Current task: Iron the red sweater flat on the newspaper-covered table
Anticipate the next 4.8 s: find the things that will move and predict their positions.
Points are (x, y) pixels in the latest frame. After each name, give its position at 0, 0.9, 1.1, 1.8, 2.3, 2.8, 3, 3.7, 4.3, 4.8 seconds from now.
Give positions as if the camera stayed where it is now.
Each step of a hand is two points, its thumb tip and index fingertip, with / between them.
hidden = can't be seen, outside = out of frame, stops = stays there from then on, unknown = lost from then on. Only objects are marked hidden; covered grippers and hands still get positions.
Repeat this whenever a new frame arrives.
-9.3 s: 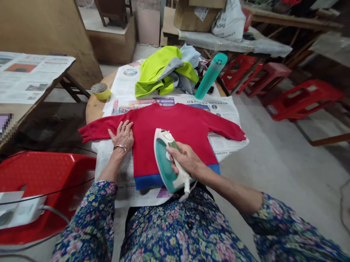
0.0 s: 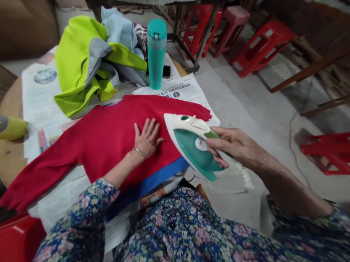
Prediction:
white and teal iron: (196, 143) (145, 169) (113, 198) (151, 137) (168, 118) (150, 111) (164, 110) (123, 123) (113, 124) (108, 146)
red sweater with blue hem: (126, 142) (130, 143) (132, 140) (134, 151) stops
left hand: (159, 137)/(159, 124) (108, 196)/(113, 189) (103, 201)/(105, 197) (132, 161)/(133, 149) (151, 147)/(153, 135) (172, 168)/(178, 155) (174, 170)/(180, 158) (183, 184)/(187, 166) (181, 181)/(184, 164) (163, 193)/(160, 174)
right hand: (195, 143)/(205, 149) (137, 170)/(142, 170) (97, 209)/(108, 201) (141, 127)/(149, 133) (159, 106)/(165, 110) (140, 101)/(144, 102) (149, 98)/(154, 99) (106, 105)/(112, 112) (94, 109)/(103, 115) (89, 132)/(97, 139)

